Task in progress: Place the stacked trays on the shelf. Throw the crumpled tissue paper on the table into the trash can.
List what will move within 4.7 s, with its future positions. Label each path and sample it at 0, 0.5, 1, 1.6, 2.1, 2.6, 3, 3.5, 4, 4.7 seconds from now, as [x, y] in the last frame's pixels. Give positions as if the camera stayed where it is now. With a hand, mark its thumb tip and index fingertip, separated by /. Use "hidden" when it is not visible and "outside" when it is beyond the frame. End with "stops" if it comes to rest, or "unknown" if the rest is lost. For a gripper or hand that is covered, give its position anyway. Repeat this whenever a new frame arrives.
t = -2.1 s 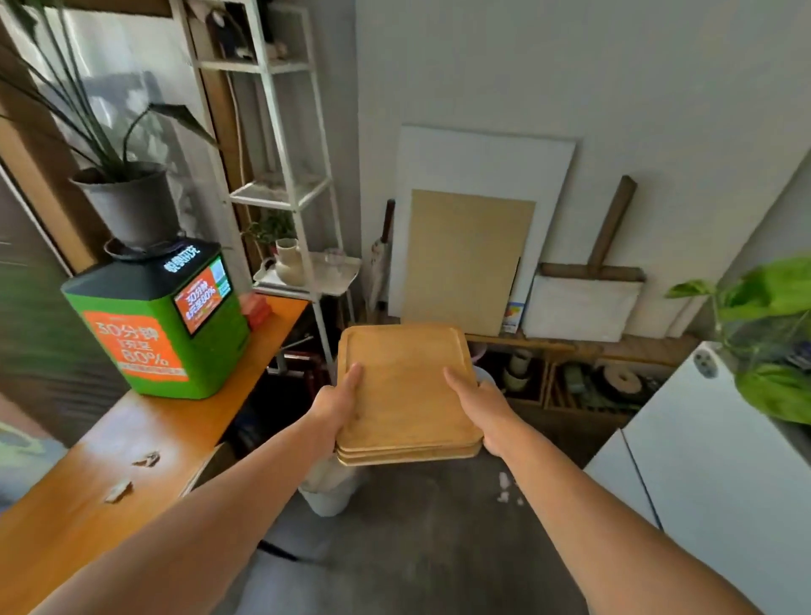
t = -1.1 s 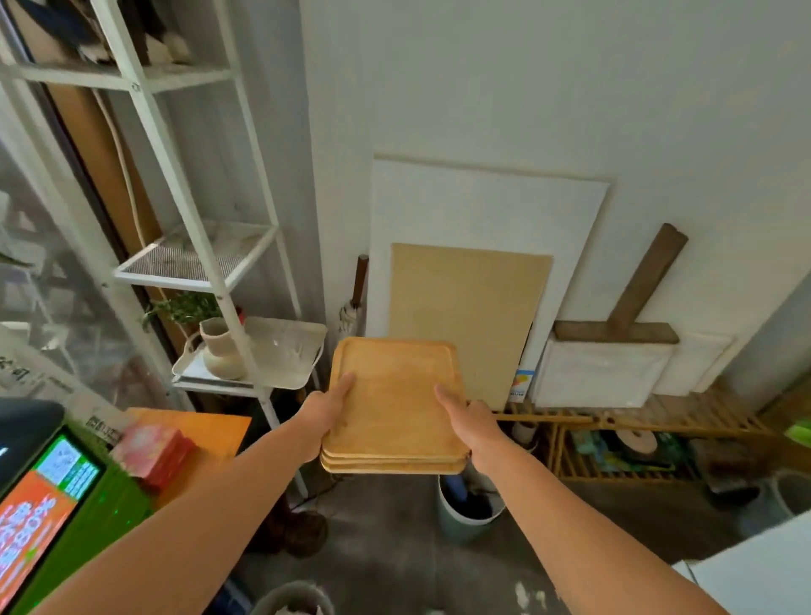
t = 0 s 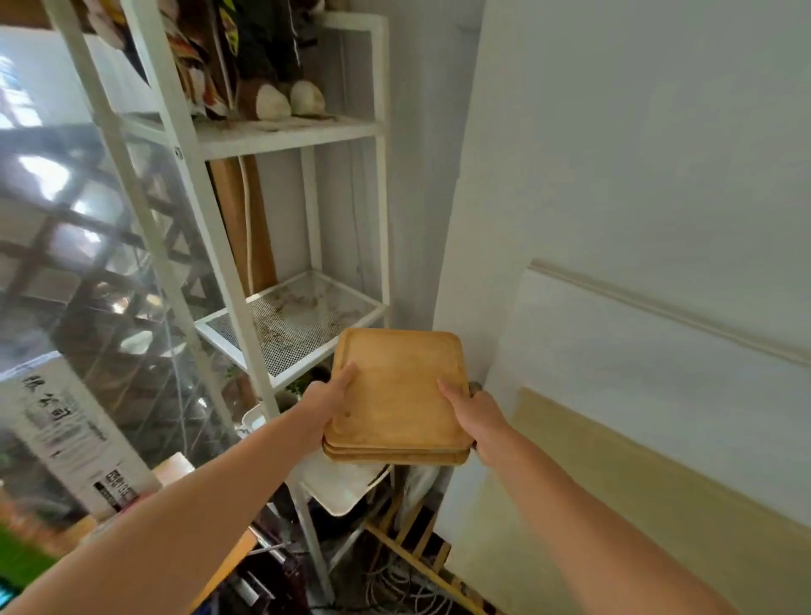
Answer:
stack of wooden trays: [398, 394] [353, 329] [317, 303] [297, 301] [295, 306] [296, 300] [304, 307] [304, 307] hidden hidden
left hand: [358, 360]/[348, 388] [308, 315]/[313, 345] [272, 303]/[278, 327] [257, 324]/[257, 332] [264, 331]/[252, 334] [280, 345]/[270, 345] [294, 367]/[288, 370] outside unknown
right hand: [437, 372]/[453, 396] [379, 296]/[405, 313] [332, 274]/[353, 287] [309, 280]/[322, 293] [314, 285]/[326, 296] [333, 301]/[342, 303] [337, 343]/[343, 346] outside unknown

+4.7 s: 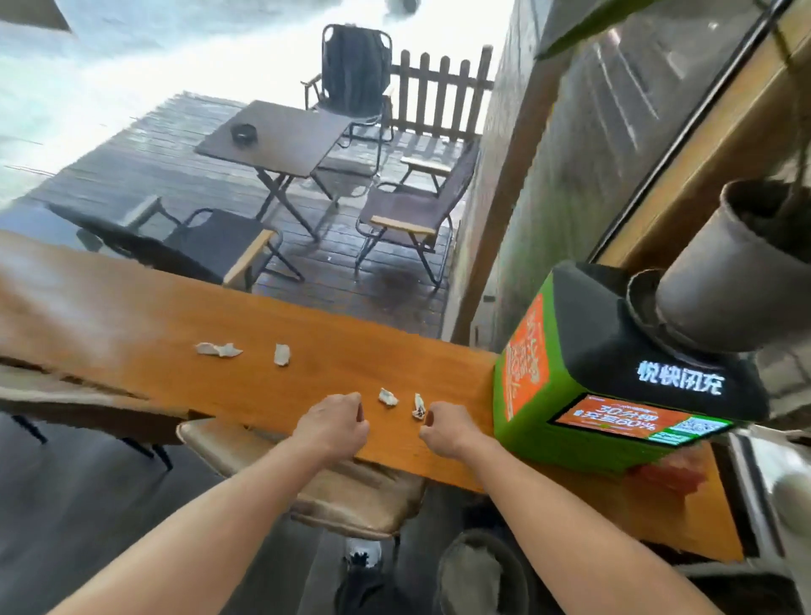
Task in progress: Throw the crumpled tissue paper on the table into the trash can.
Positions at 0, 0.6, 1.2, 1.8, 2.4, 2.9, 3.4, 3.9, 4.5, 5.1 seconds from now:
long crumpled white tissue: [218, 349] [218, 349] [218, 349] [218, 349] [233, 346] [236, 363] [230, 371] [244, 362] hidden hidden
crumpled white tissue wad: [281, 355] [281, 355] [281, 355] [281, 355] [285, 351] [285, 362] [292, 365] [299, 368] hidden hidden
left hand: [365, 416]/[360, 419] [392, 390]/[387, 377] [388, 401]/[386, 398] [304, 375]/[314, 382] [230, 339]/[229, 323] [218, 360]/[226, 355] [230, 359]/[222, 372] [245, 354]/[238, 356] [237, 366]/[243, 368] [229, 349]/[235, 357]
right hand: [425, 428]/[427, 429] [417, 399]/[427, 390] [409, 407]/[411, 403] [367, 378]/[354, 385] [275, 348]/[280, 338] [279, 357]/[287, 348] [303, 369]/[288, 368] [289, 366]/[306, 348] [309, 371]/[303, 362] [309, 366]/[298, 375]

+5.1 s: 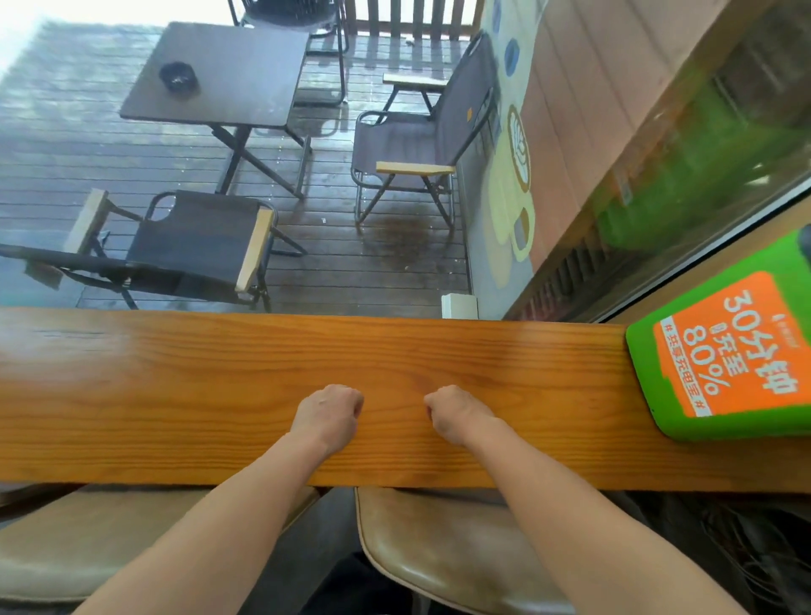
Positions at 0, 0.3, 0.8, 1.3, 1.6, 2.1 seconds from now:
left hand: [340, 409]/[353, 418] [406, 401]/[408, 412] [653, 520]/[634, 498] outside [761, 589]/[790, 575] [657, 547]/[671, 527]
right hand: [446, 405]/[435, 418] [475, 426]/[483, 427] [701, 556]/[712, 546] outside outside/[793, 606] [665, 564]/[681, 554]

